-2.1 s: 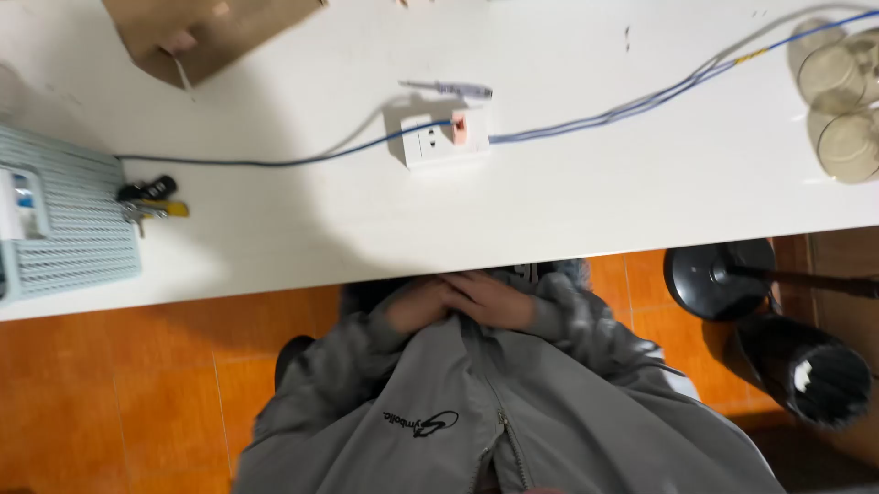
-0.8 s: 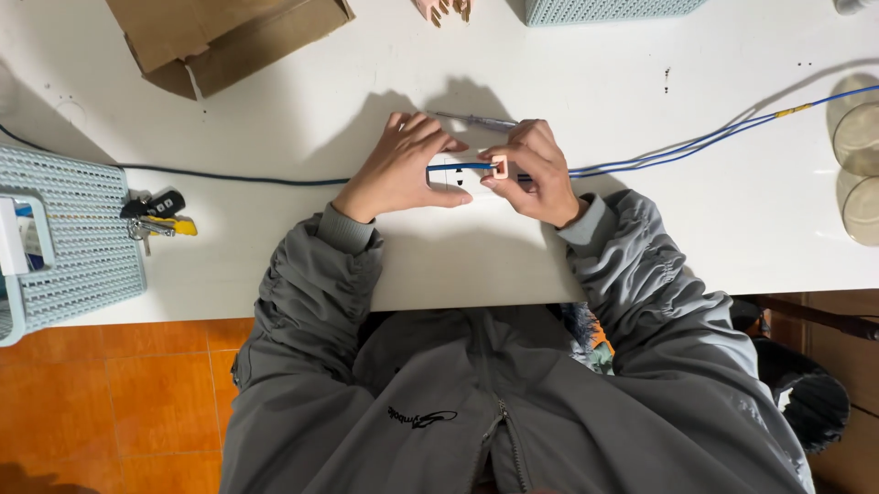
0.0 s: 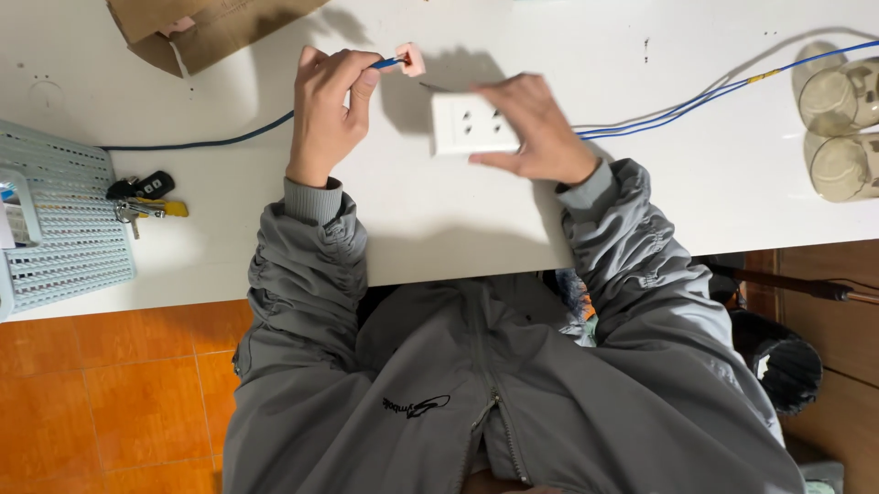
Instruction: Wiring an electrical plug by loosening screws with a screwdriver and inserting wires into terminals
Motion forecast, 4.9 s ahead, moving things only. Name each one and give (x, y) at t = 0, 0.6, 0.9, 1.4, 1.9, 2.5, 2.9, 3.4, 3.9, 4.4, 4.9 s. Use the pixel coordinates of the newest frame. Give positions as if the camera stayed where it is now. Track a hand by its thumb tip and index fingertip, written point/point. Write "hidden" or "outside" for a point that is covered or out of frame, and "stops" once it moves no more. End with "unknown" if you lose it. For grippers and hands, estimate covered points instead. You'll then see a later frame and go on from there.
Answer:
white socket box with blue wires: (478, 123) (511, 31) stops
pink plug body with brass pins: (411, 59) (405, 76) (394, 67) (471, 107) (466, 118) (462, 131) stops
clear-handled tester screwdriver: (429, 88) (429, 88) (479, 93) (519, 79) (469, 128) (539, 81) (520, 86) (494, 103) (482, 104) stops
dark blue two-core cable: (247, 136) (247, 126) (247, 121) (275, 129) (274, 124) (277, 147) (287, 143) (288, 142) (279, 143) stops
left hand: (370, 66)/(385, 69) (391, 75)/(393, 73) (378, 67)/(382, 75) (444, 107)/(455, 108) (456, 128)/(457, 120) (464, 148)/(453, 134) (468, 138)/(458, 123) (471, 139)/(459, 124) (469, 143)/(453, 126) stops
right hand: (468, 157)/(464, 95) (477, 107)/(493, 78) (494, 103)/(490, 96) (480, 103)/(477, 111) (458, 136)/(459, 119) (502, 82)/(518, 71) (520, 94)/(526, 67) (477, 119)/(504, 94) (466, 121)/(481, 98) (458, 111)/(463, 89) (476, 113)/(467, 83)

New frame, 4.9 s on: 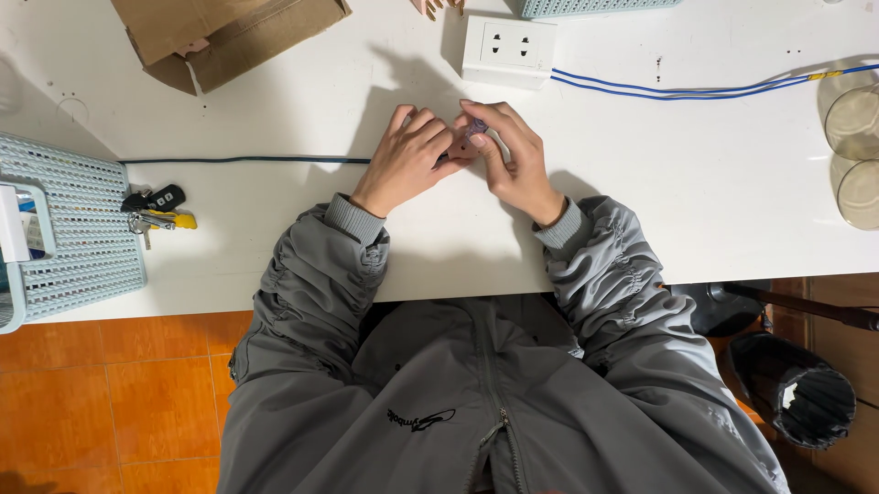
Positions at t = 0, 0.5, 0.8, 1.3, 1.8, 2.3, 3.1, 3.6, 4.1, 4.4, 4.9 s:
pink plug body with brass pins: (460, 147) hidden hidden hidden hidden (468, 143) (410, 101) (394, 96) (417, 129) (450, 156) (452, 152)
pink plug cover: hidden hidden hidden hidden hidden hidden (408, 100) (391, 95) (415, 129) (449, 155) (452, 150)
clear-handled tester screwdriver: (475, 129) (472, 132) (473, 133) (474, 130) (473, 131) (512, 108) (532, 155) (509, 152) (507, 134) (509, 153) (519, 148)
dark blue two-core cable: (282, 158) (285, 157) (285, 157) (284, 158) (283, 157) (287, 156) (251, 144) (241, 143) (251, 147) (271, 157) (276, 159)
small dark screw: hidden hidden hidden hidden hidden hidden (444, 130) (444, 129) (427, 108) stops
left hand: (466, 160)/(450, 145) (466, 157)/(452, 146) (464, 156)/(450, 151) (466, 158)/(452, 148) (465, 158)/(453, 149) (464, 157)/(455, 139) (385, 88)/(390, 86) (365, 83)/(382, 69) (405, 114)/(412, 94) (441, 138)/(453, 121) (444, 169)/(453, 118)
right hand: (472, 134)/(461, 105) (465, 134)/(459, 112) (467, 135)/(460, 111) (467, 136)/(461, 102) (468, 136)/(463, 109) (516, 110)/(515, 78) (474, 157)/(463, 149) (458, 150)/(443, 137) (442, 138)/(443, 108) (451, 174)/(458, 144) (458, 169)/(462, 138)

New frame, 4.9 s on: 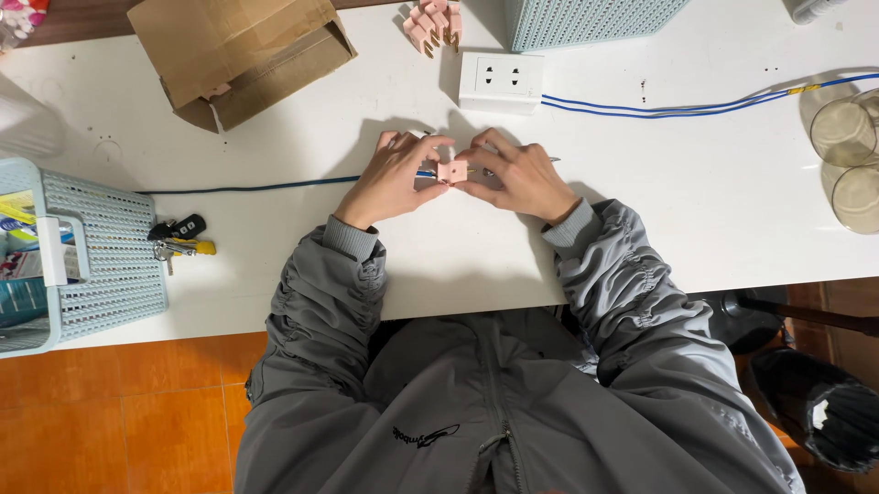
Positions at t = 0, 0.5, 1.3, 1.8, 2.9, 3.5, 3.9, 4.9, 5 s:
pink plug cover: (452, 170) (478, 136) stops
clear-handled tester screwdriver: (514, 166) (535, 148) (521, 136) (502, 120) (513, 110) (498, 155) stops
left hand: (445, 189)/(451, 141) (461, 188)/(459, 171) (463, 189)/(459, 169) (422, 159)/(418, 139) (412, 150)/(409, 131) (451, 188)/(444, 177) (448, 190)/(447, 182) stops
right hand: (458, 188)/(460, 159) (486, 153)/(488, 127) (505, 141)/(489, 116) (495, 133)/(495, 104) (516, 122)/(508, 91) (457, 178)/(464, 165) (459, 180)/(457, 171) (457, 179)/(463, 172) (456, 183)/(455, 174)

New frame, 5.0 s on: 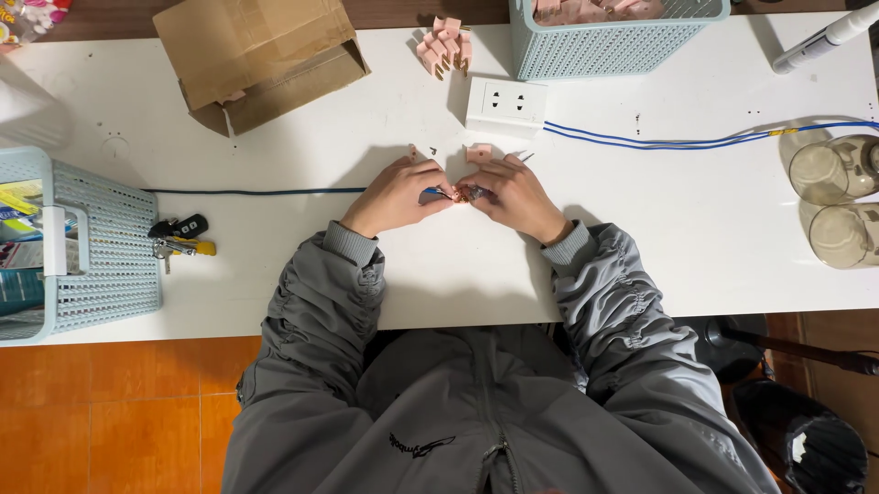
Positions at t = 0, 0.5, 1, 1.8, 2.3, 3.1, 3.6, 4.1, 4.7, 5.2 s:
clear-handled tester screwdriver: (497, 177) (499, 176) (497, 177) (499, 184) (499, 183) (500, 182) (499, 182) (506, 176) (508, 173) (503, 150)
left hand: (450, 203)/(448, 198) (450, 204)/(450, 196) (451, 205)/(451, 198) (450, 203)/(450, 196) (450, 204)/(450, 196) (451, 204)/(449, 195) (448, 205)/(448, 187) (452, 203)/(446, 176) (416, 161)/(421, 141) (435, 174)/(428, 159)
right hand: (459, 196)/(459, 188) (460, 192)/(463, 184) (463, 194)/(464, 185) (460, 205)/(460, 195) (459, 206)/(462, 196) (461, 202)/(465, 196) (459, 201)/(465, 195) (462, 206)/(468, 183) (467, 201)/(473, 180) (494, 157)/(497, 138)

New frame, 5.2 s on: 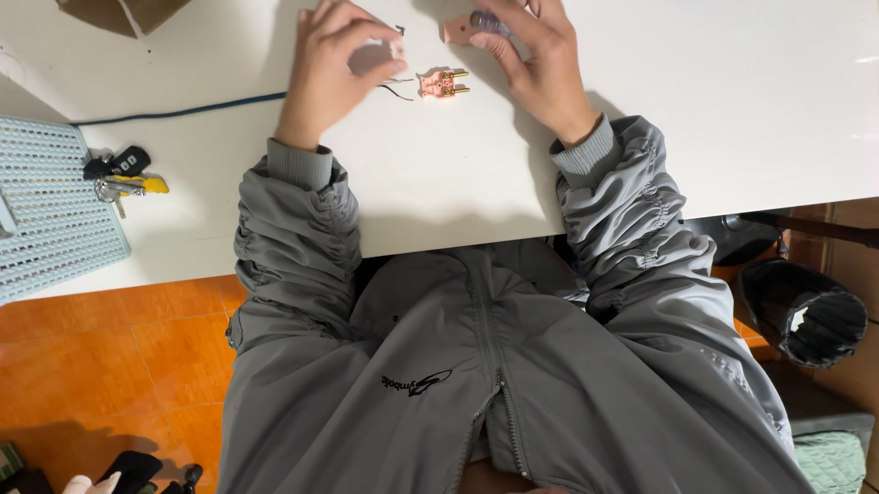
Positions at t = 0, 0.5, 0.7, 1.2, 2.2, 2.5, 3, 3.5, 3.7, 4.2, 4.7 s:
pink plug cover: (457, 29) (457, 29) (457, 29) (457, 29) (457, 29) (457, 29) (457, 29) (457, 29) (457, 29) (447, 45) (451, 49)
clear-handled tester screwdriver: (488, 22) (485, 30) (474, 41) (471, 43) (450, 68) (451, 68) (451, 62) (468, 53) (512, 4) (513, 33) (519, 33)
left hand: (405, 65)/(393, 45) (450, 94)/(438, 78) (451, 96)/(435, 80) (451, 95)/(430, 83) (448, 95)/(438, 80) (446, 94)/(435, 81) (451, 103)/(420, 89) (449, 98)/(428, 85) (431, 74)/(424, 46) (404, 44)/(404, 41) (400, 40)/(400, 44)
right hand: (476, 35)/(479, 3) (480, 39)/(486, 21) (472, 50)/(468, 23) (472, 46)/(465, 36) (446, 78)/(443, 46) (440, 77)/(443, 49) (460, 68)/(448, 36) (456, 62)/(469, 35) (489, 16)/outside (455, 52)/(467, 39) (461, 57)/(466, 35)

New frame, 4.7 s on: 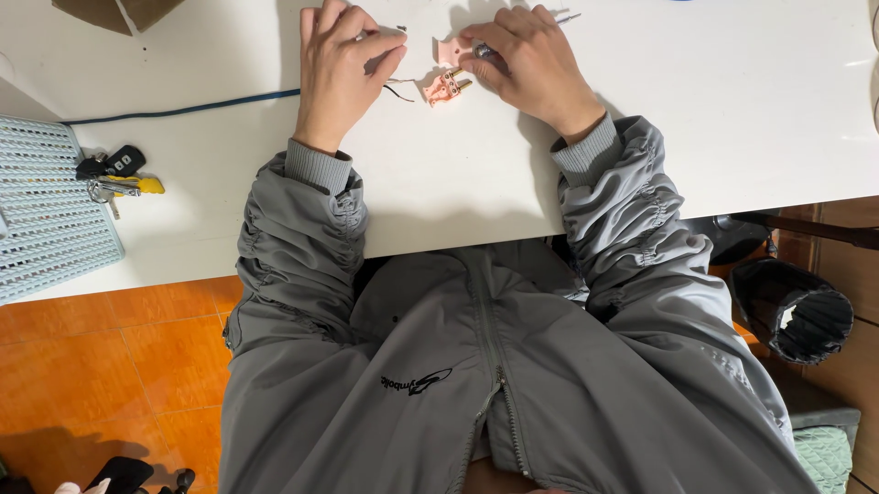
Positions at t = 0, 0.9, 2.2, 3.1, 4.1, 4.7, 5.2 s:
pink plug body with brass pins: (442, 89) (441, 97) (444, 79) outside (404, 3) (412, 26) outside
pink plug cover: (452, 51) (441, 92) (442, 77) outside (401, 2) (408, 26) outside
clear-handled tester screwdriver: (519, 36) (494, 53) (498, 50) (449, 22) (466, 29) (491, 6) (469, 14)
left hand: (401, 41)/(401, 45) (396, 40)/(389, 46) (437, 73)/(437, 62) (348, 0)/outside (399, 28)/(407, 3) (397, 41)/(415, 21) (363, 9)/outside
right hand: (462, 59)/(467, 37) (450, 98)/(443, 74) (448, 90)/(450, 59) (403, 27)/(405, 19) (425, 26)/(422, 21) (476, 2)/outside (472, 31)/outside

